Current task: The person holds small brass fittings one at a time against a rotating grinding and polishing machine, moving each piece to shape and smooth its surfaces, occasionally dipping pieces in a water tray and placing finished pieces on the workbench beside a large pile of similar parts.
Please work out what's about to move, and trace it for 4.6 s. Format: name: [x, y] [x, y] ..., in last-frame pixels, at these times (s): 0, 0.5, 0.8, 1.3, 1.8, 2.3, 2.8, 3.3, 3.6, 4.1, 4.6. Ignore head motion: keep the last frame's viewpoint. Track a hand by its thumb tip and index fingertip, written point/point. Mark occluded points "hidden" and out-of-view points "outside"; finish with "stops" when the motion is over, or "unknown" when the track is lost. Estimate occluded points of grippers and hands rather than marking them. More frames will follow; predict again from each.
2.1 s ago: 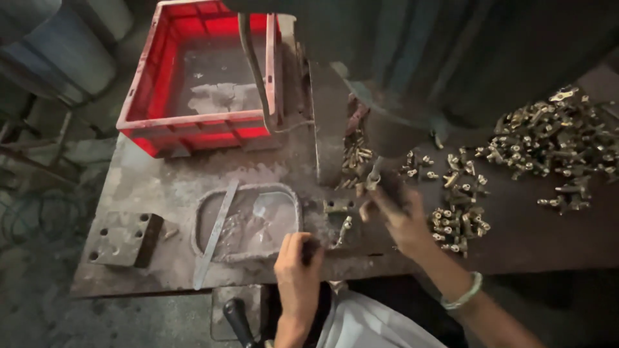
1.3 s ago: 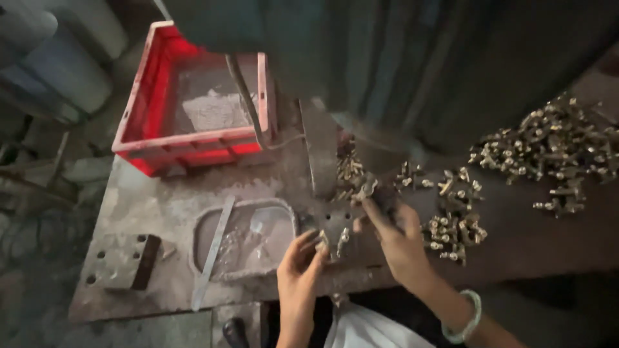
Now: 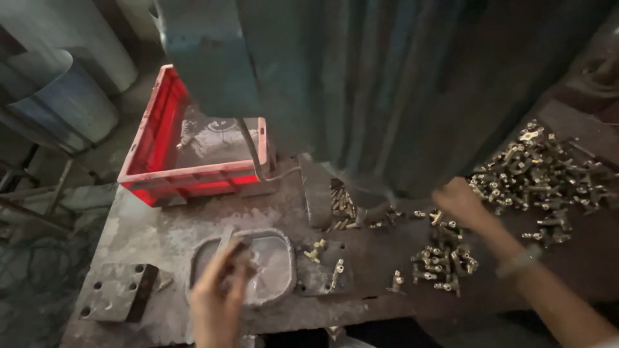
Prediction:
dark blue cloth: hidden hidden hidden [404, 314] [405, 260] [379, 246] [409, 306] outside [383, 245] [381, 250] [395, 334]
right hand: [424, 194]/[423, 185] [391, 140]/[388, 125] [408, 130]/[404, 115] [451, 292]/[439, 267] [403, 289]/[399, 274] [422, 279]/[417, 270] [414, 275]/[419, 269] [416, 272]/[421, 263] [417, 270]/[419, 258] [418, 275]/[424, 267] [385, 259]/[394, 250]

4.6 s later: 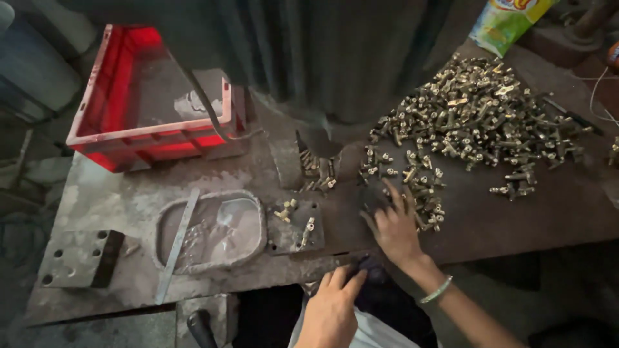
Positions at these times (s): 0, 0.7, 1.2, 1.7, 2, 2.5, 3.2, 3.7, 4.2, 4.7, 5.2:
brass fitting: [308, 231] [308, 231] [308, 231] [308, 231] [308, 231] [310, 233] [328, 173] stops
dark blue cloth: [368, 280] [382, 305] [362, 269] [499, 76] [418, 109] [308, 154] stops
left hand: [346, 306]/[363, 275] [364, 336]/[377, 308] [353, 293]/[350, 253] [383, 325]/[368, 276] [379, 322]/[383, 302] [363, 323]/[364, 293] [327, 192]/[304, 171] [354, 208]/[352, 201] [356, 222]/[355, 210] [360, 222]/[352, 208] [353, 220]/[346, 223]
right hand: [365, 216]/[375, 208] [415, 193]/[426, 191] [411, 221]/[401, 204] [486, 83]/[513, 69] [374, 89]/[368, 73] [336, 235]/[322, 223] [337, 196]/[330, 185] [335, 184]/[327, 185] [331, 187]/[322, 185] [323, 191]/[321, 179] [326, 189]/[322, 182]

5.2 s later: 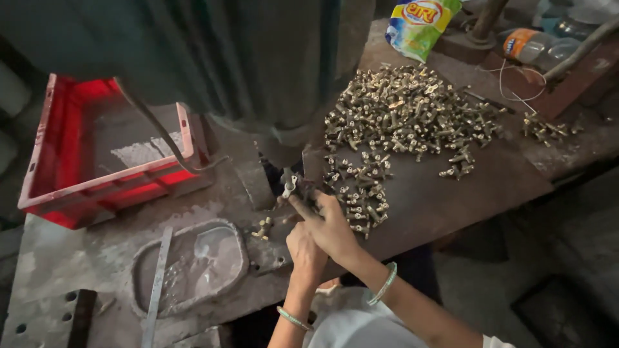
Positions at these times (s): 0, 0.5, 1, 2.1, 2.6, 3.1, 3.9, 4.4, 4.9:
brass fitting: [289, 185] [291, 184] [283, 192] [283, 174] [272, 202] [278, 184] [272, 181] [288, 188] [280, 183]
left hand: [327, 228]/[321, 233] [332, 229]/[324, 228] [400, 309]/[387, 272] outside unknown
right hand: [292, 201]/[288, 196] [290, 200]/[287, 197] [280, 208]/[274, 203] [281, 191]/[278, 187] [272, 217]/[269, 213] [272, 197]/[270, 199] [268, 193]/[265, 193] [289, 194]/[284, 195] [285, 193]/[275, 193]

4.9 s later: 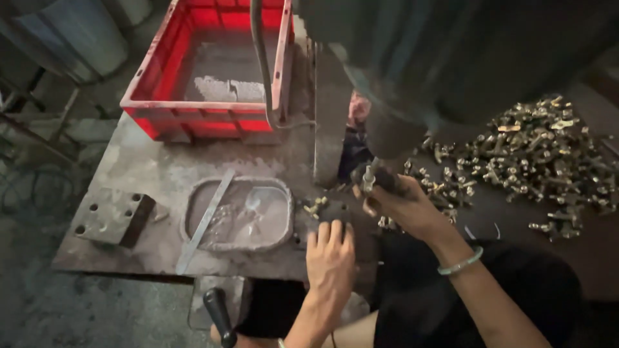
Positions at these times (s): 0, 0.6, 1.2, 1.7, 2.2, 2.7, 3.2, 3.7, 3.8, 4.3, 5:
brass fitting: [315, 206] hidden hidden hidden hidden hidden [336, 247] [332, 282] [330, 285] [328, 288] [334, 289]
left hand: [350, 250]/[347, 222] [331, 212]/[330, 194] [345, 226]/[343, 203] [354, 211]/[348, 202] [355, 208]/[348, 202] [349, 220]/[342, 201] [341, 261]/[336, 246] [331, 290]/[320, 270] [330, 290]/[318, 271] [327, 294]/[317, 273] [333, 295]/[323, 275]

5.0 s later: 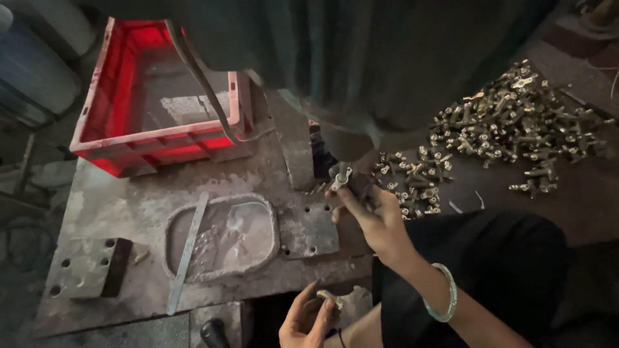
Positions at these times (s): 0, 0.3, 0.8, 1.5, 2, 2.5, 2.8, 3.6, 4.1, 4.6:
brass fitting: [329, 298] [331, 294] [323, 270] [308, 218] stops
brass fitting: [341, 179] [342, 177] [290, 169] [217, 157] hidden hidden hidden hidden hidden hidden
brass fitting: hidden hidden hidden hidden hidden [364, 219] [351, 208] [320, 229] [303, 218] [302, 223]
left hand: [329, 304]/[316, 285] [328, 298]/[316, 281] [327, 228]/[324, 205] [219, 215]/[226, 200] [354, 227]/[345, 211] [346, 231]/[346, 217] [344, 231]/[349, 202] [255, 230]/[258, 221] [257, 233]/[255, 226] [294, 228]/[294, 216]
right hand: [343, 193]/[335, 191] [344, 191]/[335, 191] [346, 212]/[341, 204] [399, 232]/[397, 220] [377, 200]/[382, 193] [380, 220]/[380, 218] [371, 229]/[361, 221] [339, 222]/[324, 232] [312, 228]/[308, 228] [313, 236]/[310, 223]

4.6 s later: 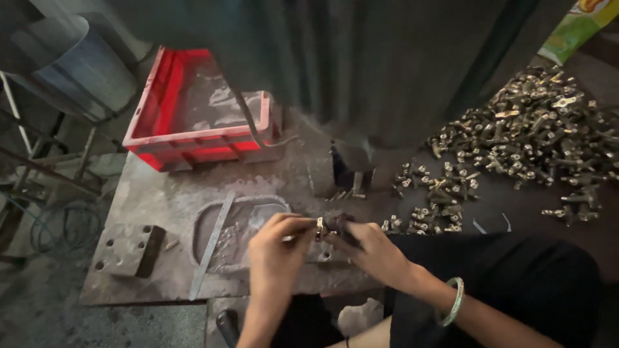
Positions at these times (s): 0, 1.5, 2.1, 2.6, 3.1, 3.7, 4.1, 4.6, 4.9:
brass fitting: [320, 228] [355, 195] [358, 189] [354, 195] [359, 193] stops
brass fitting: hidden [389, 266] [337, 235] [328, 244] stops
left hand: [312, 232]/[312, 220] [376, 269]/[381, 261] [330, 267]/[338, 230] [375, 264]/[372, 247] [281, 245]/[284, 237] [317, 277]/[313, 268] [330, 263]/[325, 256] [338, 227]/[326, 221] [329, 232]/[325, 222]
right hand: [330, 242]/[328, 229] [368, 205]/[361, 203] [370, 203]/[364, 193] [368, 204]/[357, 195] [365, 205]/[354, 206] [363, 201]/[355, 203] [366, 202]/[355, 201] [356, 208]/[352, 202] [362, 205]/[358, 194]

